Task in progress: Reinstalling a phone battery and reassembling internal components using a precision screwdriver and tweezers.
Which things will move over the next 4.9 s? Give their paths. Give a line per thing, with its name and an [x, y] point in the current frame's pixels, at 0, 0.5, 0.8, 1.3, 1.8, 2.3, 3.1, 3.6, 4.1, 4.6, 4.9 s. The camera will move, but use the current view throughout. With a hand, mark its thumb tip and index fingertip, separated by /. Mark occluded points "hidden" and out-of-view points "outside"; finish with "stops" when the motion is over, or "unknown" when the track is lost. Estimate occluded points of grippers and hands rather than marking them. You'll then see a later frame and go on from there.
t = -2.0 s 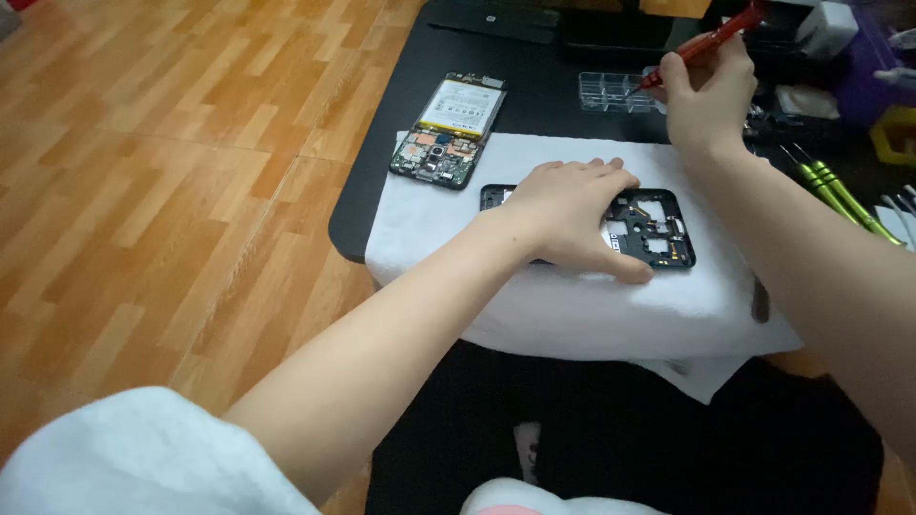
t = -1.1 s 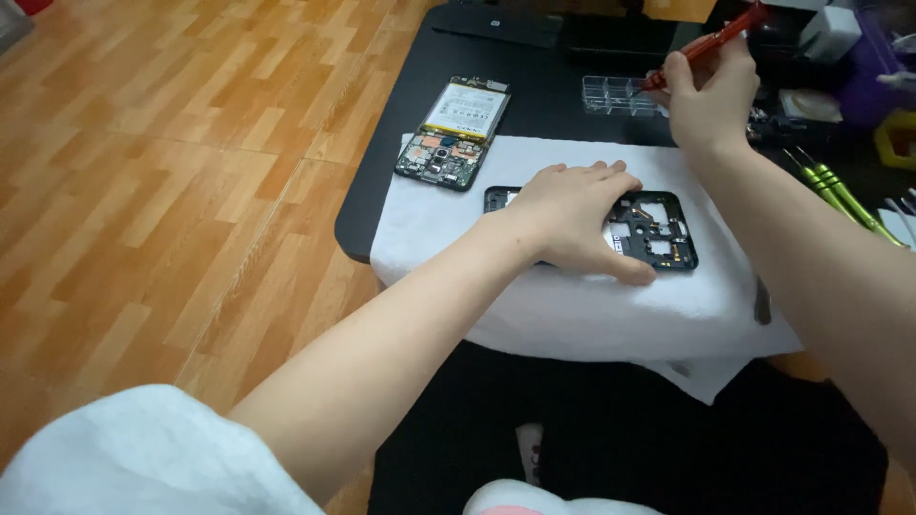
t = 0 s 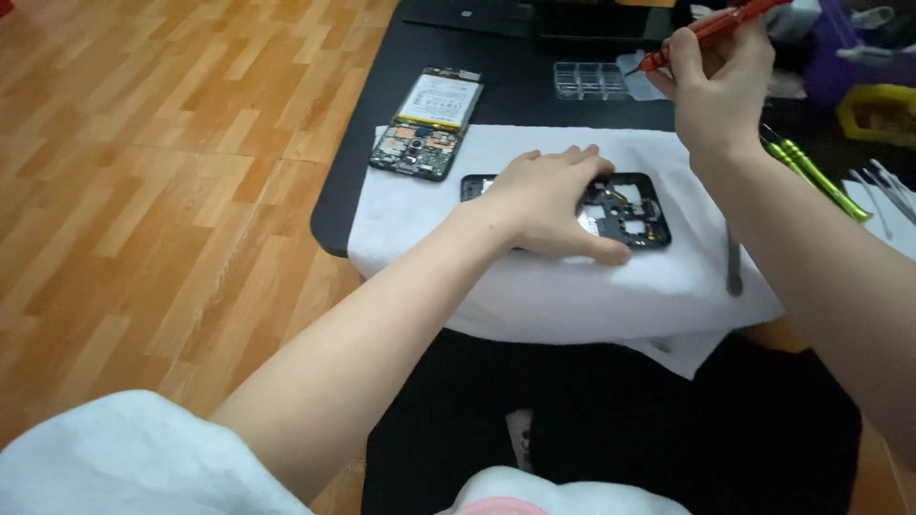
red precision screwdriver: [707, 30] [782, 167] [772, 173] [772, 172] [770, 172] [771, 171] [784, 173] [779, 174] [763, 159] [713, 127] [723, 129]
left hand: [625, 257]/[613, 169] [629, 258]/[630, 165] [632, 249]/[653, 193] [634, 249]/[647, 209] [635, 249]/[652, 208] [636, 247]/[653, 211] [637, 246]/[656, 216] [637, 246]/[657, 213] [635, 251]/[656, 186] [634, 250]/[644, 183] [633, 251]/[639, 181]
right hand: [679, 34]/[687, 36] [748, 159]/[748, 170] [741, 168]/[746, 167] [743, 166]/[741, 167] [743, 166]/[739, 167] [742, 167]/[741, 165] [745, 174]/[757, 172] [734, 177]/[741, 174] [721, 169]/[739, 163] [680, 147]/[792, 33] [685, 151]/[761, 50]

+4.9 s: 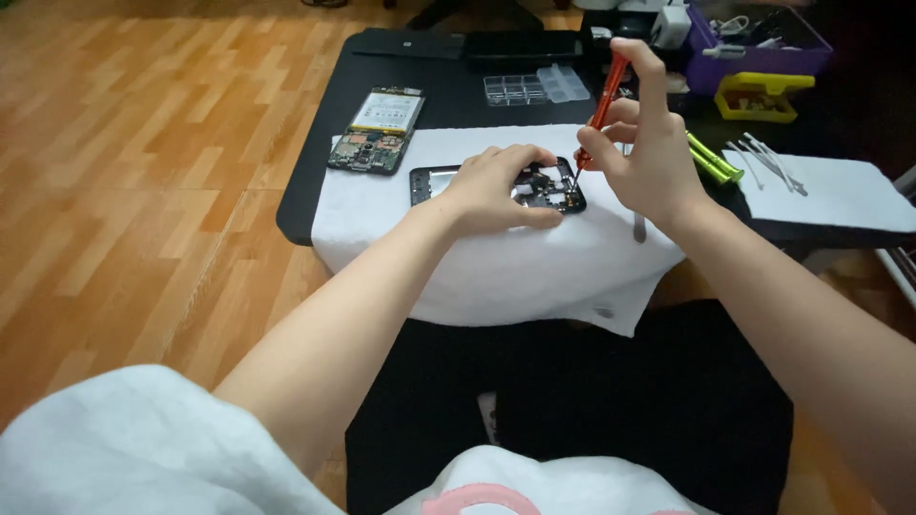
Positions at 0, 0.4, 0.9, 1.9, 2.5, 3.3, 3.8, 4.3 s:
left hand: [554, 218]/[556, 164] [562, 214]/[556, 169] [557, 219]/[557, 164] [560, 224]/[538, 140] [558, 222]/[539, 135] [561, 221]/[541, 138] stops
right hand: [580, 130]/[614, 45] [596, 126]/[613, 45] [596, 144]/[620, 49] [585, 149]/[609, 39] [590, 152]/[609, 45] [562, 150]/[601, 47] [578, 151]/[615, 47] [565, 153]/[614, 51]

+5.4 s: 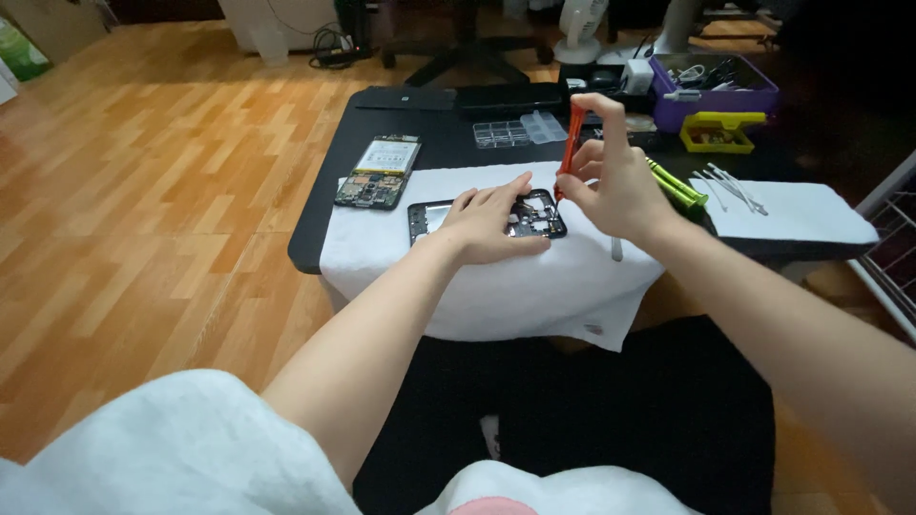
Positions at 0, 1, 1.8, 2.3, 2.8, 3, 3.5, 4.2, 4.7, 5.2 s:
red precision screwdriver: [568, 153] [561, 152] [560, 150] [573, 152] [654, 139] [668, 140] [672, 139] [652, 114] [643, 112] [626, 116]
left hand: [546, 243]/[532, 175] [551, 245]/[527, 179] [544, 243]/[523, 178] [549, 240]/[527, 176] [545, 243]/[534, 146] [548, 239]/[549, 188] [558, 219]/[560, 212] [548, 224]/[552, 217] [547, 239]/[553, 214] [554, 245]/[543, 179]
right hand: [559, 182]/[574, 102] [559, 183]/[564, 101] [560, 184]/[558, 98] [554, 178]/[579, 93] [629, 144]/[633, 138] [641, 139]/[648, 141] [649, 131]/[651, 141] [632, 131]/[640, 136] [635, 140]/[631, 136] [612, 144]/[623, 140]

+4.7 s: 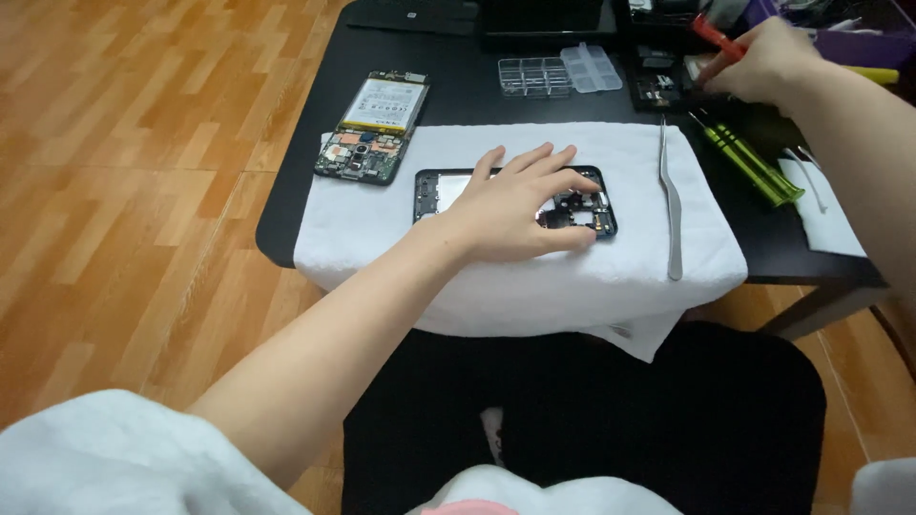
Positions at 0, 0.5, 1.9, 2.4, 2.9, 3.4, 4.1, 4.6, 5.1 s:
red precision screwdriver: [730, 49] [704, 53] [649, 155] [642, 160] [695, 124] [721, 53] [787, 31] [769, 148] [697, 163]
small silver metal bracket: hidden [666, 89] [585, 201] [582, 198] [564, 192] [604, 117] [640, 100] [668, 87] [668, 87]
small dark SIM tray: hidden hidden hidden hidden hidden [689, 95] [717, 64] [676, 174] [629, 199]
left hand: [589, 239]/[597, 198] [596, 246]/[589, 149] [595, 196]/[582, 212] [580, 184]/[576, 204] [561, 178]/[543, 208] [599, 102]/[578, 128] [661, 80]/[639, 60] [574, 118]/[605, 126] [560, 208]/[554, 175]
right hand: [711, 88]/[706, 82] [678, 91]/[693, 87] [588, 196]/[588, 206] [601, 210]/[596, 205] [634, 161]/[646, 167] [688, 84]/[722, 71] [712, 60]/[739, 73] [687, 177]/[684, 169] [644, 198]/[637, 193]

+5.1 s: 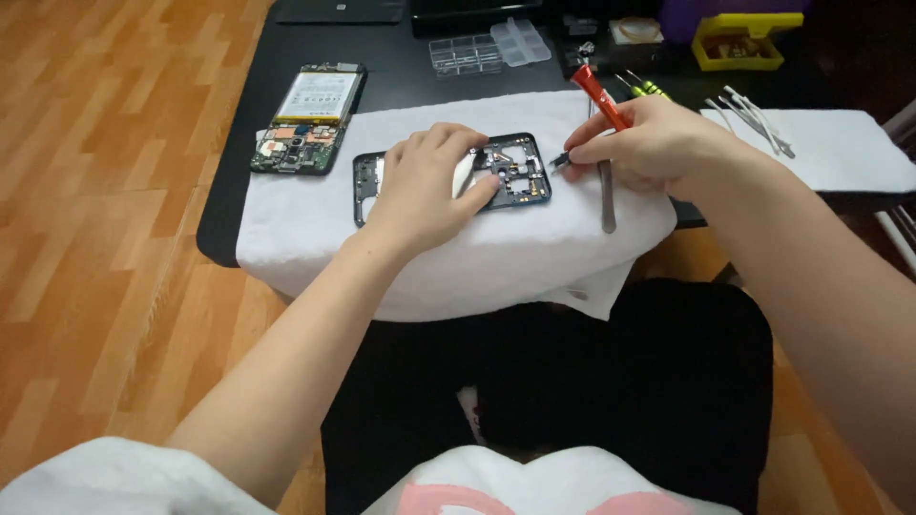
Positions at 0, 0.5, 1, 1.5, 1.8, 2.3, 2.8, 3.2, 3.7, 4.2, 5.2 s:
red precision screwdriver: [615, 117] [606, 119] [606, 99] [610, 108] [605, 110] [589, 121] [594, 103] [596, 125] [593, 127] [626, 26] [607, 27]
black phone midframe: [452, 177] [454, 177] [455, 165] [452, 157] [450, 157] [449, 166] [446, 176] stops
small dark SIM tray: [560, 160] [557, 159] [554, 139] [551, 130] [548, 130] hidden hidden hidden hidden hidden hidden
left hand: [494, 176]/[488, 146] [523, 211]/[486, 116] [527, 199]/[478, 86] [525, 192]/[475, 82] [524, 192]/[474, 82] [524, 199]/[499, 105] [526, 197]/[529, 133] [521, 198]/[502, 129] [522, 202]/[521, 162] [525, 206]/[513, 167] [530, 208]/[532, 152]
right hand: [572, 157]/[567, 154] [568, 157]/[565, 152] [560, 149]/[558, 135] [544, 143]/[560, 127] [536, 136]/[555, 128] [548, 167]/[544, 148] [569, 138]/[558, 127] [577, 154]/[567, 156] [564, 159]/[543, 166] [605, 52]/[615, 54] [592, 54]/[597, 33]

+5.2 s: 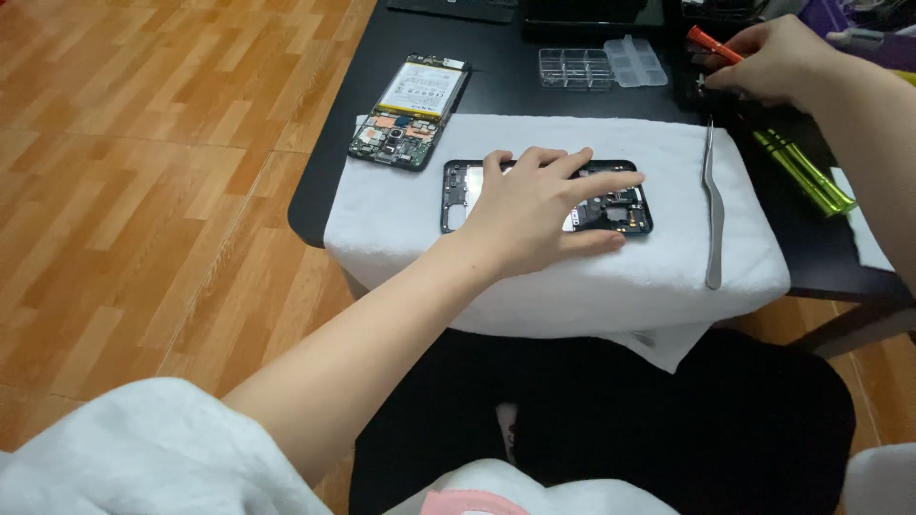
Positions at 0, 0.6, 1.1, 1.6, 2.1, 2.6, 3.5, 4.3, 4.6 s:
red precision screwdriver: [731, 56] [738, 56] [717, 121] [660, 176] [659, 193] [653, 190] stops
small silver metal bracket: [703, 82] [708, 85] [682, 161] [627, 211] [628, 211] [621, 210] [620, 210] [633, 210] [630, 209]
left hand: [626, 239]/[638, 180] [622, 241]/[624, 202] [624, 236]/[631, 174] [595, 213]/[603, 205] [597, 217]/[602, 208] [590, 212]/[591, 191] [591, 212]/[594, 197] [608, 215]/[602, 204] [609, 215]/[602, 204]
right hand: [708, 81]/[717, 60] [716, 82]/[721, 54] [685, 149]/[673, 168] [633, 211]/[636, 202] [627, 224]/[626, 202] [628, 229]/[622, 209] [616, 232]/[613, 209] [619, 229]/[618, 205] [624, 225]/[624, 199]

